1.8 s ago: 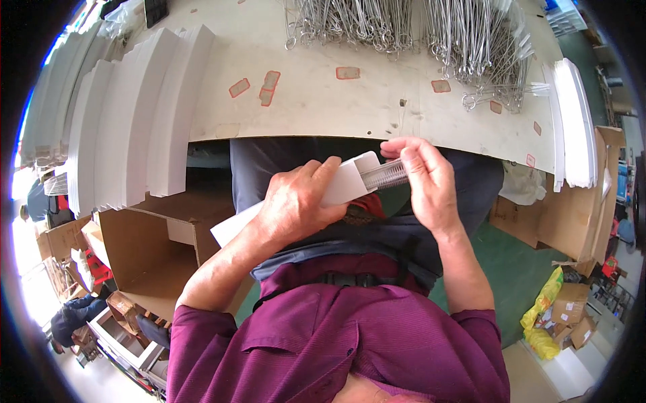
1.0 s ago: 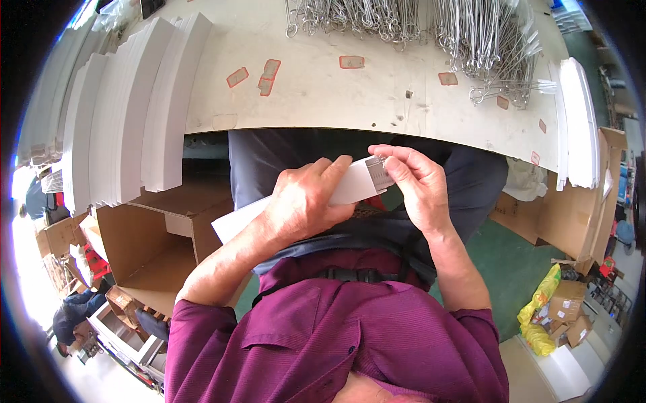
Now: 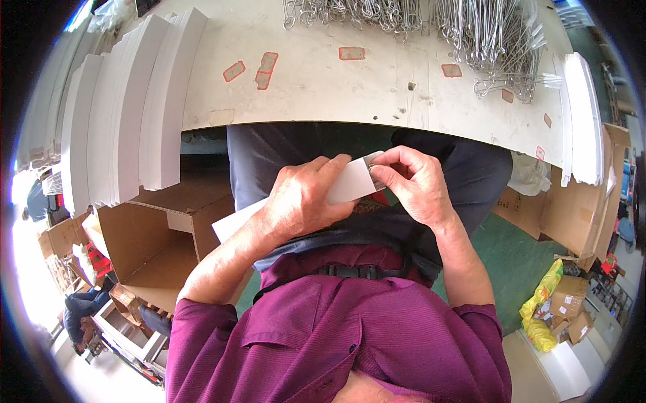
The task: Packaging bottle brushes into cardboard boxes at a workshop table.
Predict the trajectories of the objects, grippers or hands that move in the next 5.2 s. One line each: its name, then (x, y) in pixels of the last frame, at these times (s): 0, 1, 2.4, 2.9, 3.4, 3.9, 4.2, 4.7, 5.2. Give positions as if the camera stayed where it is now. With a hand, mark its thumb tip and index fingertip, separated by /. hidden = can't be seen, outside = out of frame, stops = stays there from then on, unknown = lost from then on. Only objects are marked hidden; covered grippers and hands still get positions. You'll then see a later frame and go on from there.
long white cardboard box: (299, 198) (305, 206) (316, 211) (316, 209) (320, 207) (332, 188) (298, 168) (78, 126) hidden
left hand: (349, 196)/(349, 157) (352, 199)/(361, 147) (355, 202)/(354, 158) (356, 201)/(354, 156) (358, 197)/(353, 154) (363, 192)/(353, 149) (287, 186)/(283, 162) (89, 122)/(82, 117) (142, 99)/(133, 81)
right hand: (374, 170)/(373, 164) (381, 176)/(377, 159) (375, 169)/(374, 176) (373, 176)/(368, 170) (353, 187)/(362, 152) (379, 164)/(376, 138) (399, 123)/(391, 104) (392, 108)/(385, 106) (425, 119)/(420, 115)

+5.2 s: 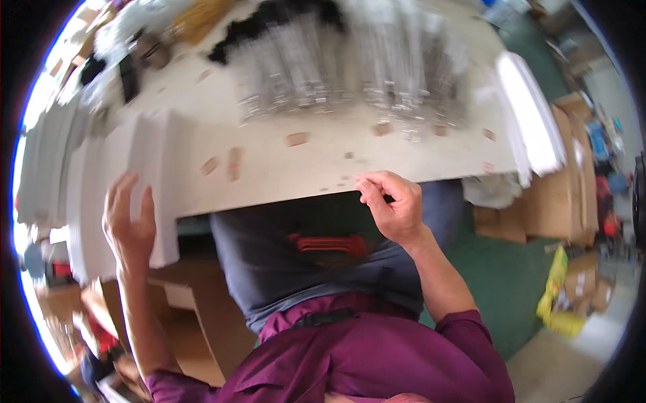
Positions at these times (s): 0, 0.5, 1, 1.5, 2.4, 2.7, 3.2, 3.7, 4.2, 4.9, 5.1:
long white cardboard box: hidden (510, 123) (508, 132) (458, 101) (295, 196) (294, 203) (288, 203) (295, 205) (310, 196) (306, 173) (304, 163)
left hand: (142, 191)/(133, 175) (263, 168)/(259, 151) unknown
right hand: (368, 180)/(365, 178) (515, 162)/(529, 160) (511, 161)/(515, 164) (490, 168)/(487, 170) (384, 199)/(396, 174) (369, 201)/(376, 182) (370, 204)/(363, 193) (376, 207)/(386, 179) (374, 216)/(376, 174) (361, 183)/(357, 151) (357, 176)/(350, 146)

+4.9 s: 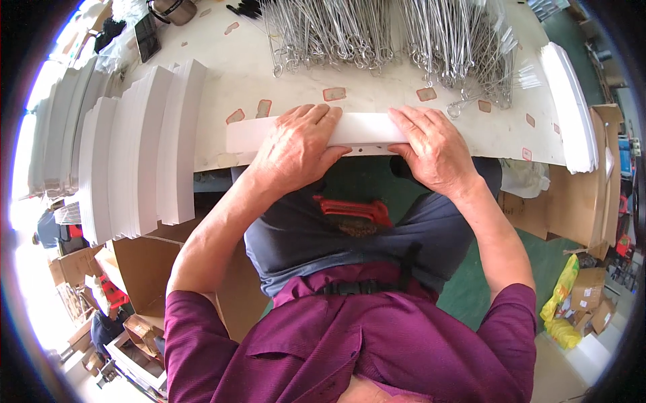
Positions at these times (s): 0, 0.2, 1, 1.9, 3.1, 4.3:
long white cardboard box: (338, 130) (337, 119) (343, 137) (318, 207) (312, 245) (299, 234)
left hand: (340, 152)/(338, 109) (340, 139)/(335, 100) (285, 157)/(263, 105) (348, 210)/(339, 167) (362, 219)/(344, 173) (356, 219)/(353, 180)
right hand: (396, 147)/(395, 112) (392, 139)/(388, 106) (410, 158)/(423, 112) (385, 186)/(391, 160) (356, 205)/(358, 183) (359, 194)/(364, 195)

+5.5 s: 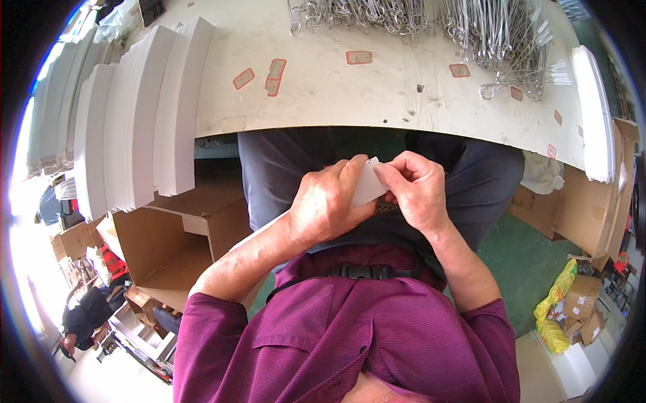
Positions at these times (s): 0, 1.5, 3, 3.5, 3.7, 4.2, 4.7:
long white cardboard box: (313, 210) (323, 213) (338, 110) stops
bunch of black-tipped bottle brushes: hidden hidden outside outside outside outside (465, 58)
left hand: (368, 196)/(367, 157) (362, 189)/(358, 148) (275, 12)/(272, 15) (292, 26)/(285, 26) (290, 11)/(285, 10) (169, 71)/(166, 68) (401, 196)/(411, 200)
right hand: (379, 166)/(384, 177) (360, 186)/(367, 152) (425, 81)/(432, 56) (320, 22)/(317, 4) (311, 18)/outside (309, 29)/(297, 15) (473, 64)/(413, 50)

